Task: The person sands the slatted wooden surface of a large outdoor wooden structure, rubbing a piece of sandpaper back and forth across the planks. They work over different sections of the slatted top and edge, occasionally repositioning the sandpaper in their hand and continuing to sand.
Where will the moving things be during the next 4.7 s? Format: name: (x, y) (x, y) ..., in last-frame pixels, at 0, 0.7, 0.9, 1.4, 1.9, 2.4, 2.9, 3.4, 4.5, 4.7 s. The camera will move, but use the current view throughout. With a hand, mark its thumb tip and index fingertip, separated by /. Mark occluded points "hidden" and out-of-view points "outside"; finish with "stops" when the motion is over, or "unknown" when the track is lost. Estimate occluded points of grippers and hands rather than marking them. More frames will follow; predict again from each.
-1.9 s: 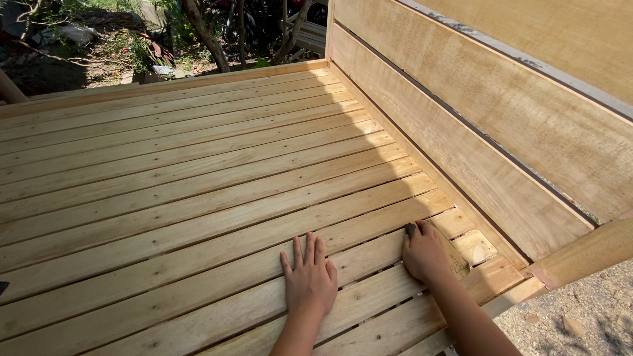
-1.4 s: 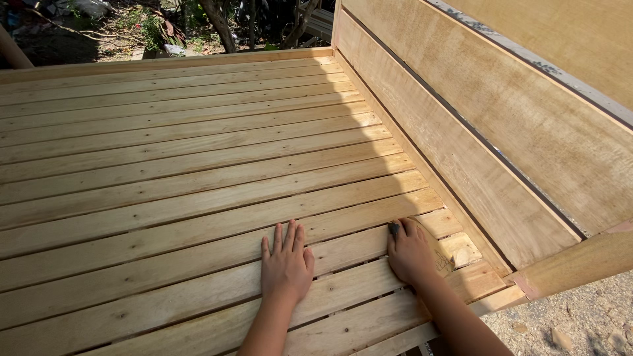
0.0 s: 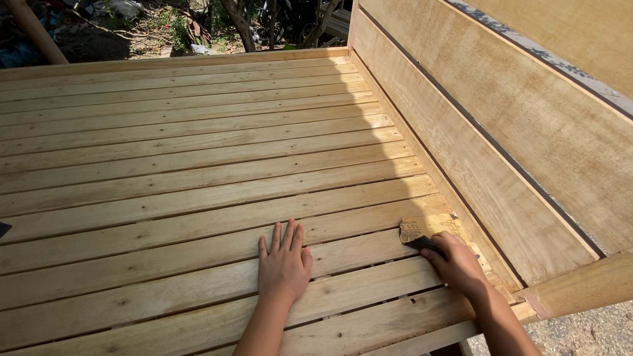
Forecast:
tan-backed sandpaper sheet: (430, 231) (429, 230) (340, 247) (396, 238) (433, 229) (405, 233) (341, 256) (386, 245) (452, 247) (374, 261)
right hand: (421, 250)/(425, 243) (425, 253)/(424, 246) (330, 282)/(327, 274) (389, 264)/(382, 257) (425, 250)/(424, 243) (401, 256)/(404, 255) (315, 297)/(308, 283) (355, 253)/(370, 224) (409, 225)/(428, 211) (334, 260)/(352, 234)

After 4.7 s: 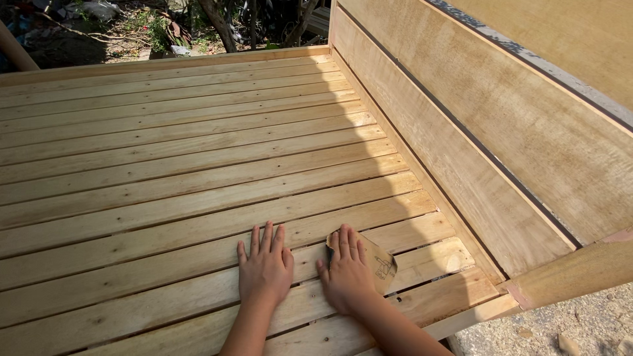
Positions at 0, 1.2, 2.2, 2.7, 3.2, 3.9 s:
tan-backed sandpaper sheet: (363, 259) (370, 258) (425, 254) (340, 276) (362, 268) (328, 277)
right hand: (323, 261)/(340, 233) (332, 253)/(350, 229) (389, 239)/(405, 218) (302, 283)/(314, 250) (324, 264)/(341, 237) (292, 287)/(299, 253)

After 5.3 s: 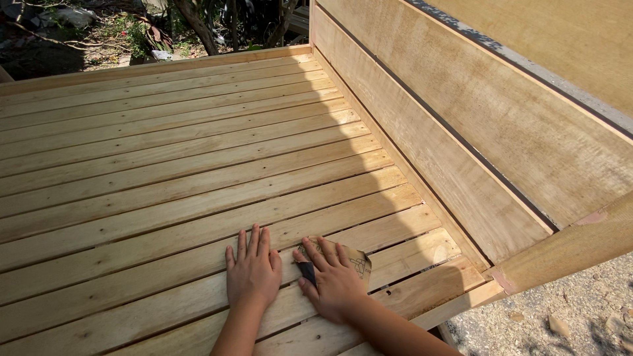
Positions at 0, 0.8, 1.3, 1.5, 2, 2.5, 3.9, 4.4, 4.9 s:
tan-backed sandpaper sheet: (334, 267) (313, 246) (296, 289) (319, 303) (393, 272) (350, 308) (377, 286) (342, 302) (354, 293)
left hand: (275, 250)/(263, 228) (294, 253)/(279, 222) (293, 310)/(319, 284) (329, 346)/(351, 317) (417, 309)/(431, 291) outside/(378, 328) (379, 328)/(408, 303) (336, 345)/(373, 327) (352, 333)/(387, 316)
right hand: (305, 280)/(304, 250) (318, 252)/(321, 262) (424, 234)/(418, 227) (439, 266)/(443, 254) (435, 267)/(453, 253) (443, 291)/(478, 288) (426, 298)/(462, 303) (431, 296)/(465, 300) (430, 302)/(454, 301)

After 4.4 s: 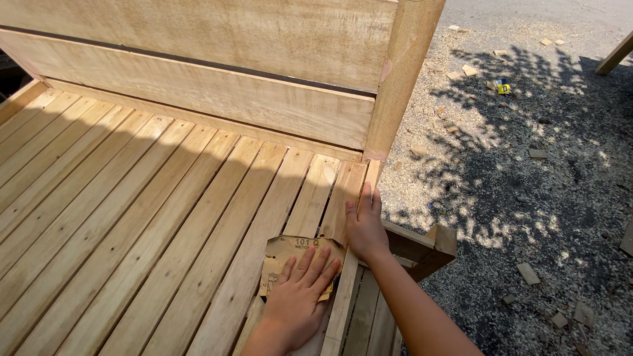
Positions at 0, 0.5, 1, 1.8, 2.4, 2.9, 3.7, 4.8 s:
tan-backed sandpaper sheet: (302, 268) (304, 253) (326, 192) (320, 212) (324, 198) (318, 217) (324, 203) (320, 201)
left hand: (325, 299)/(336, 260) (327, 279)/(337, 243) (356, 206)/(354, 177) (349, 223)/(349, 195) (355, 207)/(353, 182) (349, 226)/(353, 200) (351, 216)/(357, 183) (349, 206)/(345, 184)
right hand: (350, 201)/(369, 183) (352, 206)/(364, 190) (356, 212)/(364, 196) (351, 213)/(365, 195) stops

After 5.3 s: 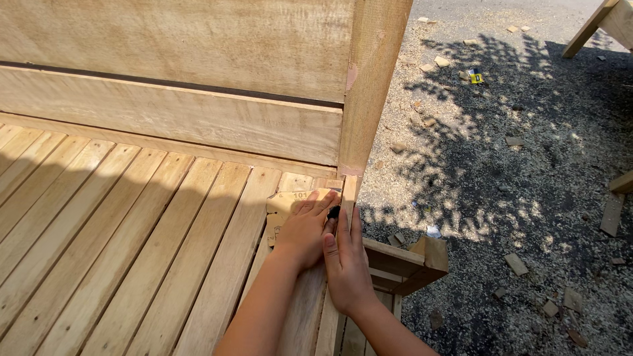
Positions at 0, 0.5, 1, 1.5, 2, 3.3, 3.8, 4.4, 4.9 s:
tan-backed sandpaper sheet: (302, 219) (288, 267) (304, 215) (294, 258) (288, 278) (296, 243) (293, 240) (279, 293) outside
left hand: (334, 219)/(336, 197) (322, 273)/(331, 241) (339, 223)/(339, 191) (328, 276)/(327, 237) (322, 296)/(326, 261) (325, 258)/(330, 226) (322, 251)/(324, 223) (312, 304)/(317, 268) outside/(317, 332)
right hand: (329, 235)/(346, 209) (335, 235)/(349, 209) (334, 235)/(347, 211) (336, 232)/(344, 208) (339, 228)/(349, 204) (338, 219)/(351, 198) (321, 234)/(337, 209) (318, 281)/(335, 249) (324, 289)/(340, 261)

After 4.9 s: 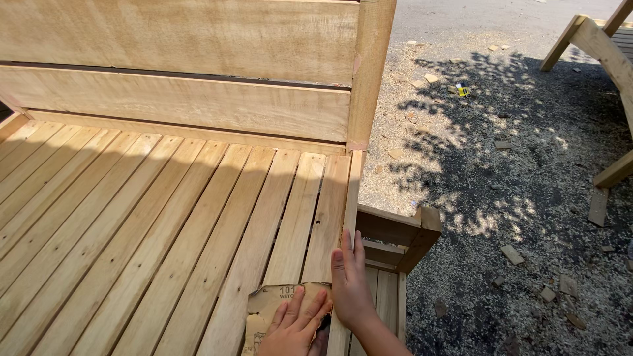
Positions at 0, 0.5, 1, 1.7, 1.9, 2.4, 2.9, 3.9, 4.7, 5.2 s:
tan-backed sandpaper sheet: (288, 321) (304, 259) (313, 208) (314, 206) (305, 250) (314, 211) (298, 276) (317, 199) (309, 228) (308, 221)
left hand: (324, 328)/(331, 294) (334, 274)/(336, 241) (345, 210)/(344, 188) (345, 206)/(345, 185) (336, 267)/(337, 231) (345, 215)/(345, 190) (331, 290)/(334, 253) (347, 203)/(345, 180) (337, 244)/(340, 210) (338, 230)/(340, 202)

